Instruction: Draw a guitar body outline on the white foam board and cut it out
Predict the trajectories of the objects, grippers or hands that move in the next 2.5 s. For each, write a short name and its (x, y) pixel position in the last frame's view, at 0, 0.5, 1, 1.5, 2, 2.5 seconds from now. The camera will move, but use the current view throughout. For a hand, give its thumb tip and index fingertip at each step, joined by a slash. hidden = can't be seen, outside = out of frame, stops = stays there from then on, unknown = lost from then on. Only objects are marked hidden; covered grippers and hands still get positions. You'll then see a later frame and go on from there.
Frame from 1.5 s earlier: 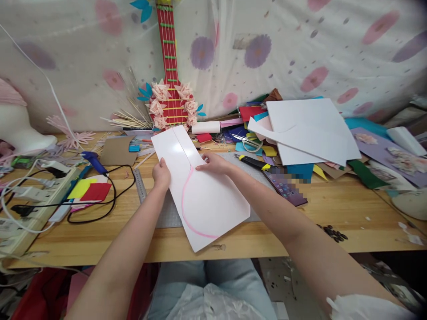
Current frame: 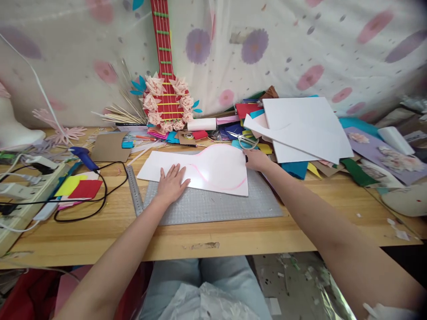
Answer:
white foam board with pink outline: (199, 171) (193, 167) stops
black and yellow utility knife: (254, 160) (249, 145) (194, 162) (192, 161) (188, 159) (194, 161)
left hand: (189, 179)/(185, 167) (183, 178)/(178, 171) (179, 170)/(176, 161) unknown
right hand: (247, 160)/(243, 153) (242, 147)/(242, 146) (194, 167)/(187, 160) (194, 163)/(185, 160) (195, 159)/(183, 160) (198, 162)/(188, 161)

